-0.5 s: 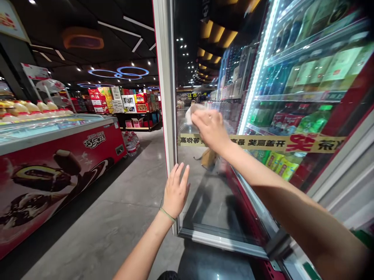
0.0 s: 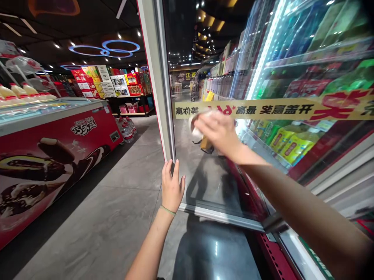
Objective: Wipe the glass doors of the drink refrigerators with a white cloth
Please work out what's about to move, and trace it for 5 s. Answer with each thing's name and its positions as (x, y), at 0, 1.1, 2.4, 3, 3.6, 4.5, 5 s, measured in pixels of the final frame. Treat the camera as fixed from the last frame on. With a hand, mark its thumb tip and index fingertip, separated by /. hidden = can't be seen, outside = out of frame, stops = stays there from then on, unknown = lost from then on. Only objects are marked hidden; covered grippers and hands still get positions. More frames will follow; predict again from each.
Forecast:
white cloth: (199, 126) (252, 161) (185, 177) (192, 193) (221, 198) (291, 214) (220, 217)
red-framed glass refrigerator door: (245, 78) (242, 97) (230, 137) (225, 144) (219, 140) (223, 145) (214, 154)
left hand: (183, 177)/(180, 161) (193, 198)/(193, 183) (168, 221)/(167, 207) (172, 220)/(164, 207) (201, 214)/(204, 201) (207, 212)/(203, 200) (192, 213)/(197, 203)
right hand: (204, 130)/(193, 126) (249, 172)/(241, 161) (192, 186)/(175, 185) (193, 204)/(182, 202) (222, 204)/(216, 197) (280, 218)/(289, 211) (217, 220)/(215, 210)

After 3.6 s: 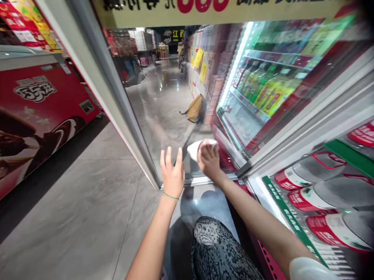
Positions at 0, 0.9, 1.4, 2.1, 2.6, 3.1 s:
white cloth: (200, 149) (261, 158) (200, 168) (168, 178) (178, 177) (191, 177)
red-framed glass refrigerator door: (199, 78) (204, 88) (193, 101) (191, 114) (195, 113) (194, 108)
left hand: (180, 164)/(181, 149) (186, 163)/(181, 149) (171, 164)/(175, 154) (155, 177)/(162, 164) (162, 177)/(167, 163) (174, 176)/(180, 163)
right hand: (201, 155)/(196, 150) (251, 162)/(260, 155) (197, 170)/(195, 163) (168, 181)/(166, 181) (178, 177)/(176, 179) (194, 176)/(194, 177)

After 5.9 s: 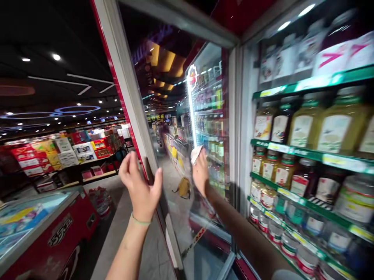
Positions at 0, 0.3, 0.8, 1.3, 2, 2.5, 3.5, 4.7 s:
white cloth: (196, 154) (206, 187) hidden hidden outside (240, 40) (233, 57) (238, 49)
red-framed glass refrigerator door: (187, 148) (186, 150) (262, 159) (292, 155) (336, 159) stops
left hand: (161, 172)/(138, 155) (166, 155)/(143, 138) unknown
right hand: (192, 167)/(188, 157) (215, 202)/(198, 194) unknown

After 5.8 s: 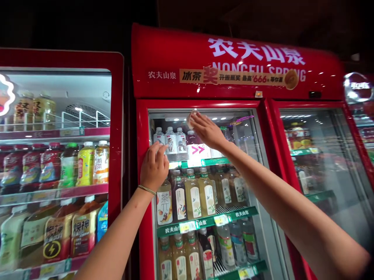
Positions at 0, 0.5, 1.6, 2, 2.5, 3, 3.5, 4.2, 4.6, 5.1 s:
white cloth: (192, 120) (195, 113) (158, 124) (182, 111) (204, 109) (215, 111) (247, 112) (211, 122) (257, 123) (255, 114)
left hand: (164, 156)/(169, 146) (171, 157)/(173, 146) (164, 156)/(168, 149) (166, 156)/(170, 148) (173, 157)/(177, 143) (181, 154)/(177, 140) (183, 153)/(177, 139) (186, 153)/(178, 139) (189, 153)/(182, 138) (191, 153)/(181, 139)
right hand: (189, 129)/(181, 120) (191, 124)/(184, 114) (164, 132)/(153, 125) (182, 122)/(174, 112) (200, 120)/(196, 111) (210, 120)/(206, 111) (243, 119)/(238, 111) (210, 133)/(205, 121) (249, 131)/(249, 121) (246, 122)/(246, 112)

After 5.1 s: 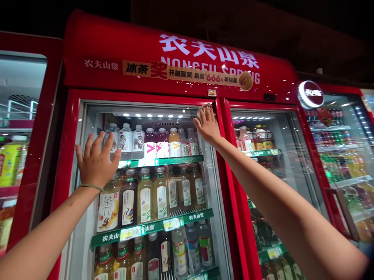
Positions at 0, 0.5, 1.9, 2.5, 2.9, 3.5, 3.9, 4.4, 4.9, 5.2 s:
white cloth: (204, 113) (205, 138) (200, 135) (178, 134) (183, 125) (170, 147) (187, 160) (191, 154) (206, 158) (195, 169)
left hand: (120, 149)/(113, 134) (120, 150)/(113, 134) (120, 150)/(113, 134) (139, 151)/(129, 135) (142, 155)/(136, 138) stops
right hand: (194, 120)/(199, 111) (198, 148)/(201, 135) (190, 146)/(194, 134) (176, 147)/(175, 133) (178, 135)/(179, 125) (170, 158)/(166, 144) (183, 170)/(183, 154) (188, 168)/(187, 154) (194, 171)/(195, 158) (190, 180)/(187, 166)

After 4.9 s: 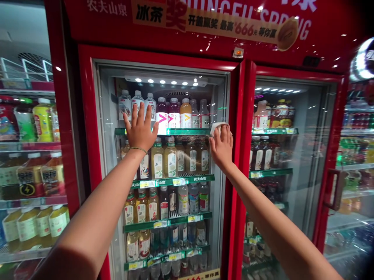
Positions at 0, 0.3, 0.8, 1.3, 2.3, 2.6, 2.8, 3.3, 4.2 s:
white cloth: (218, 129) (206, 139) (209, 130) (180, 138) (176, 127) (166, 94) (178, 131) (176, 114) (146, 108)
left hand: (157, 123)/(152, 105) (157, 123)/(152, 105) (157, 123)/(152, 105) (161, 126)/(162, 119) (178, 134)/(179, 128) (183, 120)/(177, 101) (185, 143)/(185, 126) (187, 126)/(184, 112) (158, 122)/(155, 105)
right hand: (205, 141)/(207, 129) (200, 149)/(198, 136) (201, 143)/(199, 130) (185, 144)/(182, 129) (203, 113)/(205, 97) (203, 113)/(205, 96) (204, 114)/(205, 97) stops

